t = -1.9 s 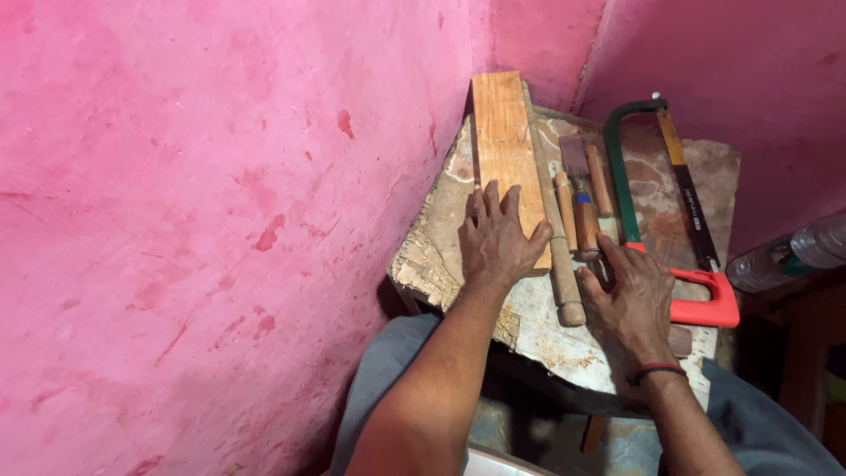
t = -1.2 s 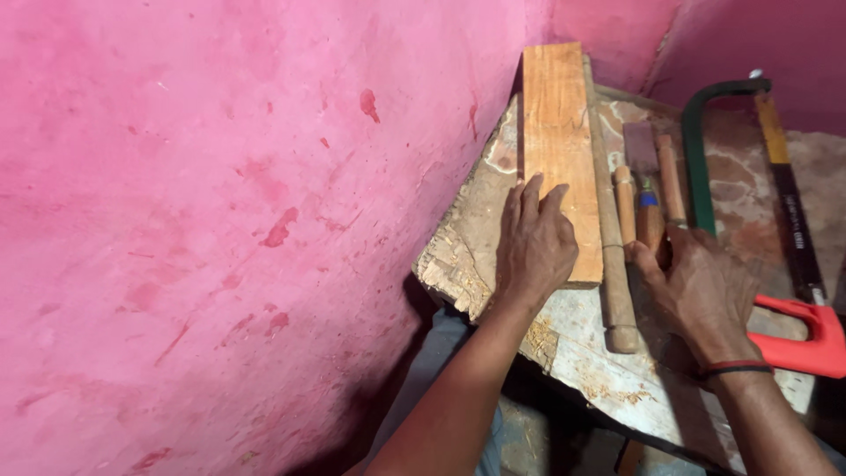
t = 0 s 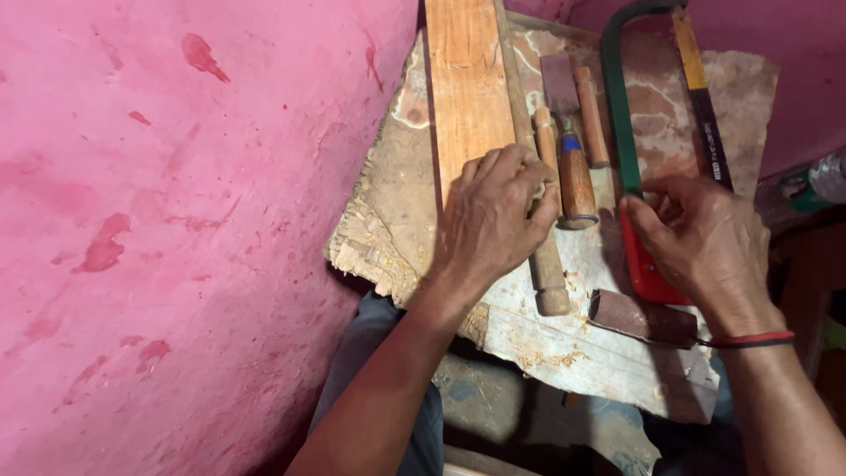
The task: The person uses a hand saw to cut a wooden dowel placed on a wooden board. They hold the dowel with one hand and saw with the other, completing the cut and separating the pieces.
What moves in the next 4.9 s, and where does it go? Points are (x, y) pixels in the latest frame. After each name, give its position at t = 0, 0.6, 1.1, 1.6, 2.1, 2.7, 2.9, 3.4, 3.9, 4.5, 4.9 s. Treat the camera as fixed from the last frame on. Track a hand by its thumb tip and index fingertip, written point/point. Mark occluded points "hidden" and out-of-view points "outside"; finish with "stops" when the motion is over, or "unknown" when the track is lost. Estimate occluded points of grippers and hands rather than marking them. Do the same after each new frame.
long wooden dowel: (524, 130) (545, 141) (499, 118) (516, 82) (494, 56) (477, 192) (479, 201) (482, 204) (490, 194) (498, 188) (496, 182)
green hacksaw with red handle: (628, 165) (628, 165) (628, 165) (648, 184) (692, 160) outside outside (742, 75) (640, 205) (589, 258) (589, 256)
left hand: (543, 189)/(538, 179) (524, 157)/(513, 139) (507, 146)/(498, 127) (483, 154)/(463, 144) (509, 97)/(510, 104) (522, 187)/(516, 180) (517, 199)/(520, 209) (500, 229)/(486, 208) (491, 217)/(485, 196) (497, 205)/(446, 182) (501, 193)/(436, 217)
right hand: (624, 208)/(648, 205) (566, 246)/(569, 251) (537, 261)/(556, 254) (637, 279)/(686, 229) (685, 239)/(734, 190) outside outside (788, 223)/(844, 165) (670, 354)/(713, 299) (610, 399)/(650, 346) (605, 389)/(647, 333)

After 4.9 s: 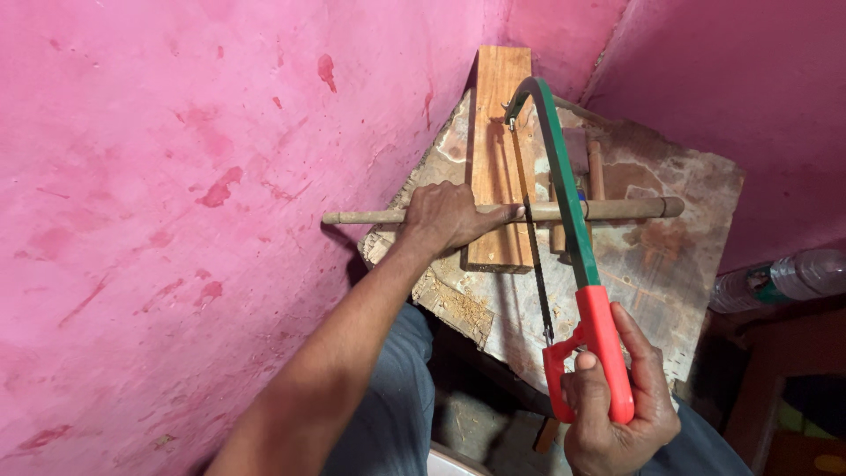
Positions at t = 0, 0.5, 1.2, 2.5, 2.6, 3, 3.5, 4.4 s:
green hacksaw with red handle: (582, 258) (609, 257) (595, 263) (568, 261) (567, 260) (563, 261) (550, 239) (557, 240)
left hand: (516, 214)/(458, 229) (522, 210)/(462, 226) (517, 203)/(458, 223) (514, 203)/(457, 222) (513, 203)/(456, 223) (509, 203)/(454, 223) (507, 197)/(456, 223) (513, 198)/(461, 225)
right hand: (584, 351)/(619, 312) (610, 360)/(645, 313) (602, 366)/(635, 320) (579, 354)/(605, 308) (579, 353)/(604, 308) (579, 356)/(604, 308) (566, 322)/(587, 276) (568, 313)/(585, 271)

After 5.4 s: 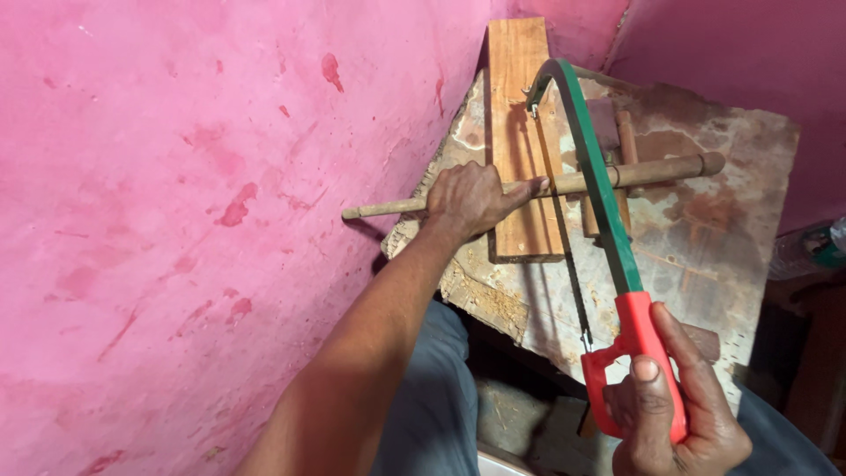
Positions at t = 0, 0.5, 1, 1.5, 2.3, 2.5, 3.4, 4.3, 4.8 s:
long wooden dowel: (539, 188) (542, 178) (543, 178) (538, 177) (517, 105) (517, 91) (517, 87) (514, 82) (524, 77)
green hacksaw with red handle: (621, 262) (595, 178) (620, 236) (623, 251) (615, 158) (627, 136) (680, 139) (677, 125) (643, 58)
left hand: (544, 185)/(483, 208) (546, 176)/(485, 204) (543, 180)/(483, 208) (544, 176)/(483, 203) (533, 92)/(492, 81) (533, 79)/(494, 89) (532, 68)/(492, 119) (530, 68)/(492, 61) (539, 64)/(493, 79)
right hand: (643, 351)/(661, 309) (611, 250)/(629, 213) (641, 326)/(662, 284) (650, 346)/(664, 302) (635, 231)/(652, 193) (646, 209)/(663, 170) (739, 213)/(739, 174) (738, 187)/(738, 148) (690, 115)/(693, 80)

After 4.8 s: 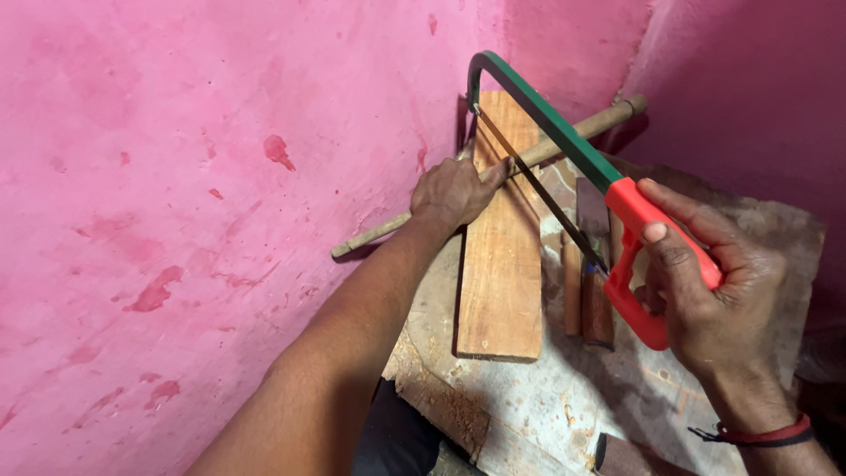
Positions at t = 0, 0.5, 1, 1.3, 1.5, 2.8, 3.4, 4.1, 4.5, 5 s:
green hacksaw with red handle: (598, 169) (622, 189) (647, 227) (604, 170) (606, 175) (666, 209) (666, 205) stops
left hand: (508, 162)/(468, 173) (507, 164)/(466, 201) (506, 162)/(464, 197) stops
right hand: (656, 233)/(658, 193) (695, 263)/(691, 224) (718, 297)/(707, 248) (665, 231)/(662, 194) (670, 241)/(667, 204) (757, 292)/(760, 241) (743, 276)/(748, 234) (761, 272)/(755, 250) (777, 280)/(735, 261) (766, 272)/(737, 262)

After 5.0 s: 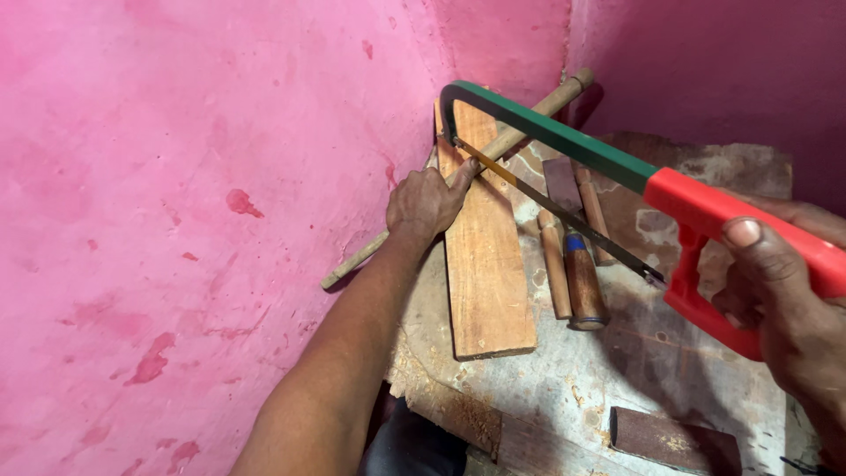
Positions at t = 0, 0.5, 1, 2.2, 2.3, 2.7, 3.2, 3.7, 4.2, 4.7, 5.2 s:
green hacksaw with red handle: (621, 168) (624, 169) (663, 145) (641, 180) (631, 180) (628, 182) (617, 196) (606, 186) (609, 194) (598, 198) (564, 183)
right hand: (729, 221)/(706, 215) (757, 220)/(721, 220) (810, 224)/(757, 222) (724, 257)/(706, 223) (752, 255)/(713, 228) (724, 234)/(695, 206) (706, 266)/(688, 220) (686, 262)/(675, 216) (677, 262)/(667, 218) (664, 267)/(654, 223) (623, 249)/(617, 208)

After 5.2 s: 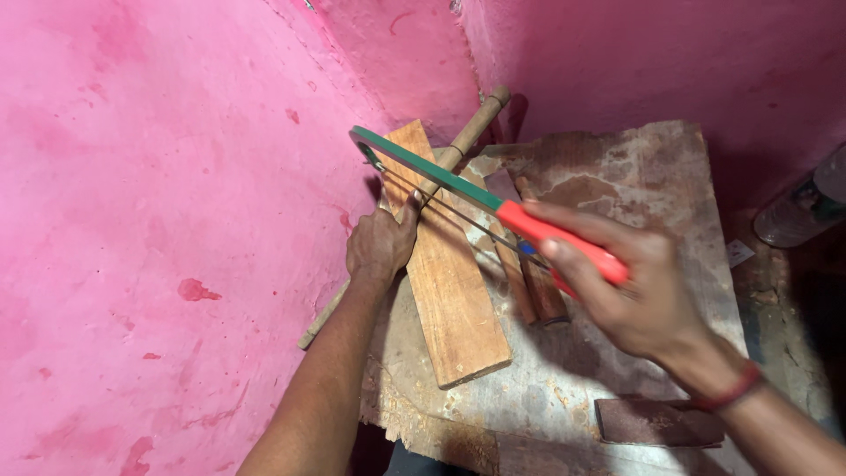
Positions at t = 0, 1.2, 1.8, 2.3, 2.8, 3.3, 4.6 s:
green hacksaw with red handle: (486, 201) (500, 207) (508, 204) (486, 196) (478, 194) (494, 202) (490, 202)
right hand: (553, 248)/(541, 211) (571, 257)/(559, 216) (581, 249)/(568, 212) (559, 243)/(547, 206) (545, 238)/(535, 203) (566, 248)/(556, 213) (558, 250)/(545, 215)

